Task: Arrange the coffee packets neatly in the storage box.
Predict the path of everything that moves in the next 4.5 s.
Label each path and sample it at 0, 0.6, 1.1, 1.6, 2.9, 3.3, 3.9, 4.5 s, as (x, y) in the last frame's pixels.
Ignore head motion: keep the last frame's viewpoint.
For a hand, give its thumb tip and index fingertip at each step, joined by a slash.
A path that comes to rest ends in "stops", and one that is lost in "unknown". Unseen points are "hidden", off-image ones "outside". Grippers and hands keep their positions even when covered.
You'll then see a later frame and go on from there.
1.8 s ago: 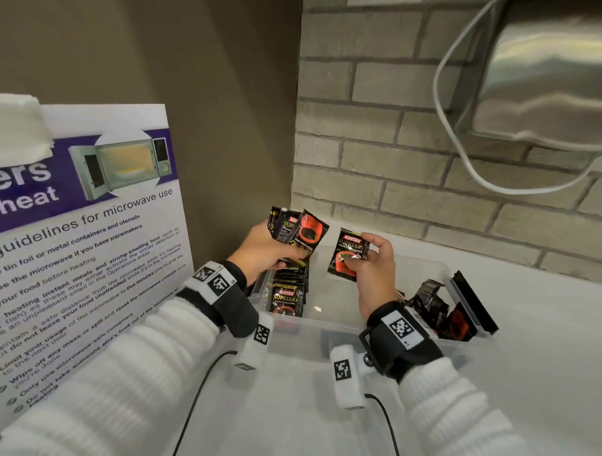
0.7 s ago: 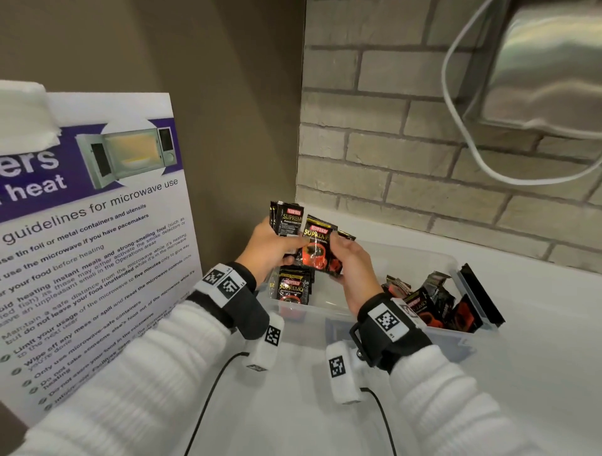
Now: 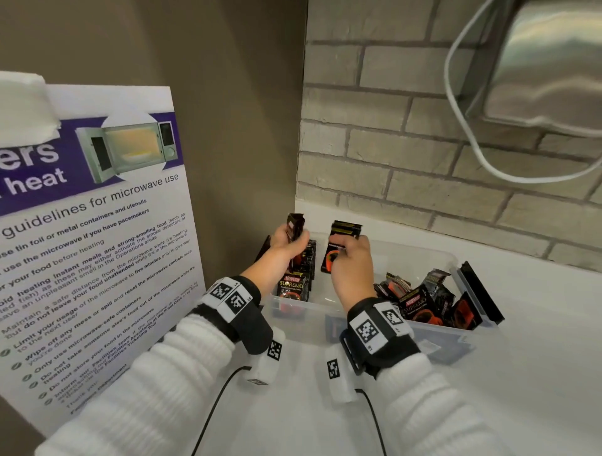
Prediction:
first stack of black coffee packets: (340, 246) (334, 250) (330, 251) (311, 249) (300, 248) (303, 256) (292, 283) (291, 294)
small bunch of black coffee packets: (295, 227) (286, 239) (277, 228) hidden hidden hidden hidden hidden
left hand: (308, 231)/(300, 221) (292, 226)/(300, 228) (290, 214)/(299, 221) (316, 229)/(303, 233) (302, 251)/(310, 239) (305, 254)/(309, 241) (275, 252)/(284, 243) (273, 255)/(284, 243)
right hand: (342, 253)/(327, 237) (335, 247)/(334, 233) (334, 249)/(330, 227) (319, 244)/(342, 213) (302, 270)/(305, 209) (298, 263)/(300, 248) (287, 299)/(296, 289) (303, 286)/(292, 282)

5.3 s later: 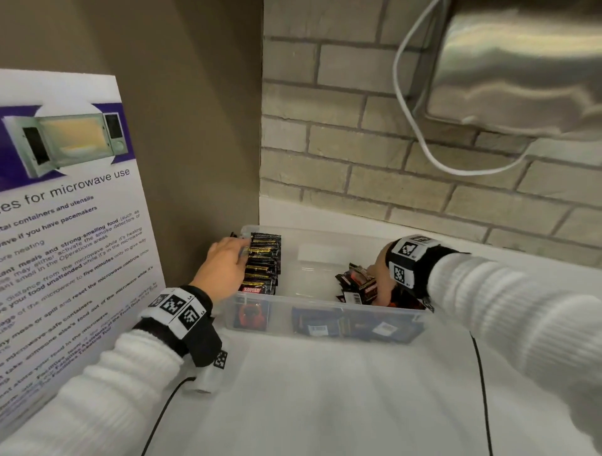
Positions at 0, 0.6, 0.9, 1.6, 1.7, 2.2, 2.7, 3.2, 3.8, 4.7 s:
second stack of black coffee packets: hidden hidden (385, 271) (307, 232) (303, 228) (297, 220) (272, 244) (257, 258) (260, 257) (254, 249)
left hand: (245, 251)/(253, 239) (244, 253)/(251, 240) (244, 253)/(251, 241) (285, 240)/(296, 221) (276, 233)/(277, 213) (287, 243)/(302, 219) (280, 233)/(292, 225) (271, 231)/(276, 236) (277, 233)/(282, 238) (267, 231)/(259, 218)
right hand: (371, 316)/(381, 285) (390, 302)/(378, 276) (388, 281)/(396, 265) (312, 237)/(309, 206) (316, 230)/(323, 201) (304, 220)/(286, 221) (290, 236)/(284, 247) (342, 325)/(318, 303) (345, 249)/(346, 243) (288, 246)/(290, 239)

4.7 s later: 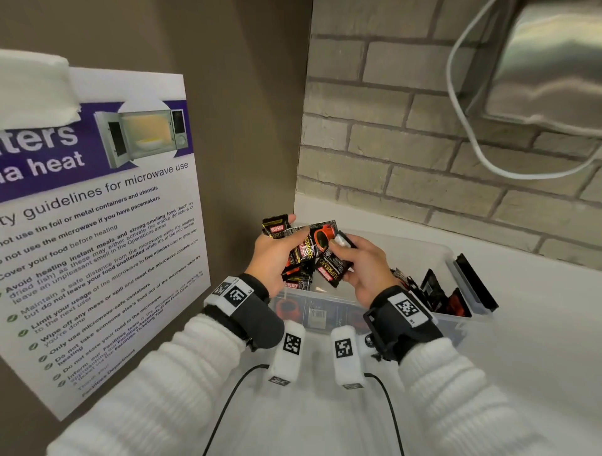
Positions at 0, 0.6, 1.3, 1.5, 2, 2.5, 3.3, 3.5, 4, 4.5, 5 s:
second stack of black coffee packets: (293, 244) (287, 249) (297, 249) (297, 247) (300, 245) (294, 256) (289, 251) (289, 251) (292, 251) (292, 250) (300, 212)
left hand: (307, 228)/(299, 215) (284, 205)/(299, 217) (284, 210)/(305, 208) (290, 215)/(302, 205) (279, 206)/(311, 210) (298, 211)/(312, 211) (294, 226)/(295, 213) (296, 227)/(297, 210) (302, 227)/(303, 212) (304, 227)/(306, 212) (303, 190)/(311, 177)
right hand: (327, 244)/(329, 237) (339, 231)/(335, 232) (313, 252)/(306, 238) (301, 249)/(317, 229) (306, 243)/(314, 216) (294, 254)/(298, 232) (326, 259)/(319, 240) (351, 291)/(345, 284) (320, 311)/(325, 307) (387, 315)/(389, 304) (327, 236)/(312, 227)

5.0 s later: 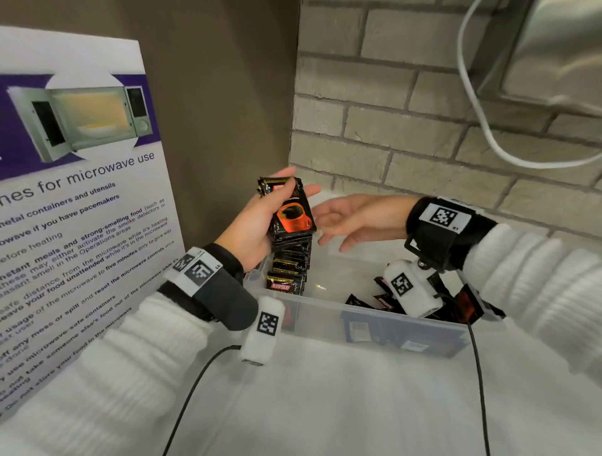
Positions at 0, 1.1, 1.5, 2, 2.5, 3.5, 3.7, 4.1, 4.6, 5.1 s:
second stack of black coffee packets: (290, 209) (320, 242) (324, 252) (322, 252) (327, 257) stops
large bunch of black coffee packets: hidden hidden hidden hidden (408, 289) (401, 248) (351, 257) (311, 224) (305, 230) (294, 218)
left hand: (294, 183)/(303, 167) (279, 234)/(278, 222) (281, 233)/(282, 222) (281, 234)/(280, 222) (282, 236)/(280, 223) (338, 224)/(328, 197) (375, 223)/(378, 229) (328, 232)/(339, 216) (305, 235)/(311, 233) (307, 232)/(308, 224)
right hand: (321, 234)/(304, 224) (318, 257)/(330, 254) (327, 265)/(341, 268) (325, 259)/(330, 260) (407, 266)/(373, 251) (409, 233)/(398, 222) (360, 234)/(346, 218) (325, 187)/(327, 158) (327, 232)/(333, 225) (367, 245)/(385, 221)

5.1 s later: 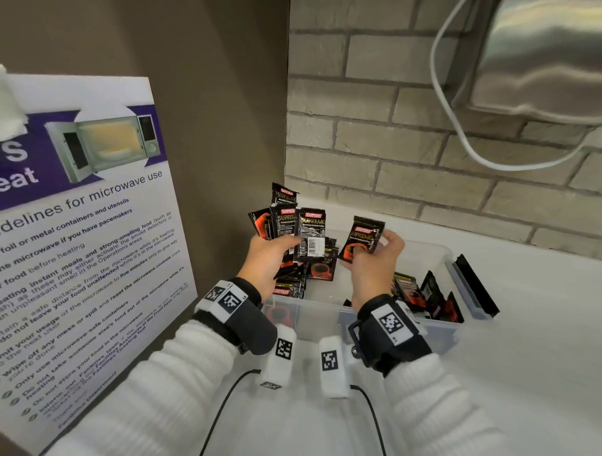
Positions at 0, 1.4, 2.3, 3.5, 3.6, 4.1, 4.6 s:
large bunch of black coffee packets: (290, 226) (300, 232) (322, 233) (347, 237) (352, 235) (323, 237) (334, 238)
few black and red coffee packets: hidden hidden (265, 220) (294, 242) (296, 241) (298, 238) (278, 232)
left hand: (303, 238)/(303, 230) (291, 216)/(305, 221) (290, 226)/(282, 212) (306, 238)/(304, 233) (309, 234)/(295, 229) (307, 230)/(313, 227) (281, 225)/(294, 210)
right hand: (359, 248)/(375, 225) (300, 247)/(298, 234) (327, 248)/(339, 217) (346, 245)/(352, 231) (346, 244)/(356, 225) (313, 257)/(317, 232) (328, 249)/(342, 228)

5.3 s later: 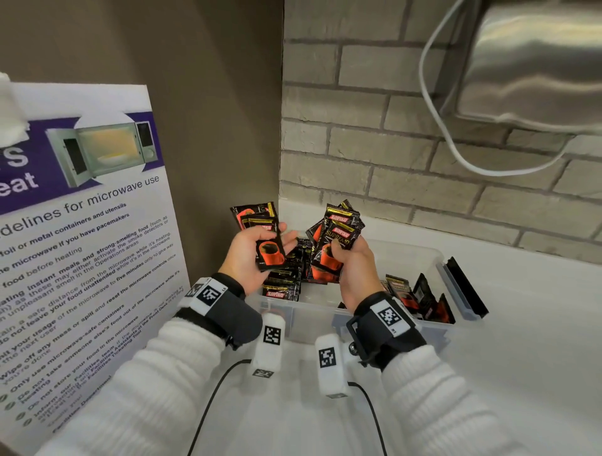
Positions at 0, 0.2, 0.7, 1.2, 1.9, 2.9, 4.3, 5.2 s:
large bunch of black coffee packets: (334, 239) (330, 238) (341, 236) (435, 230) (325, 240) (312, 248) (325, 249) (315, 271)
few black and red coffee packets: (262, 233) (265, 235) (294, 248) (375, 273) hidden hidden hidden hidden
left hand: (275, 235)/(282, 215) (285, 217)/(278, 197) (305, 216)/(312, 222) (394, 263)/(378, 271) (317, 205)/(344, 224) (320, 212)/(339, 231) (314, 252)/(303, 232) (277, 255)/(264, 244)
right hand: (331, 245)/(328, 231) (327, 243)/(321, 226) (340, 239)/(333, 221) (430, 235)/(433, 217) (326, 237)/(330, 218) (292, 278)/(314, 200) (327, 252)/(326, 245) (316, 285)/(323, 276)

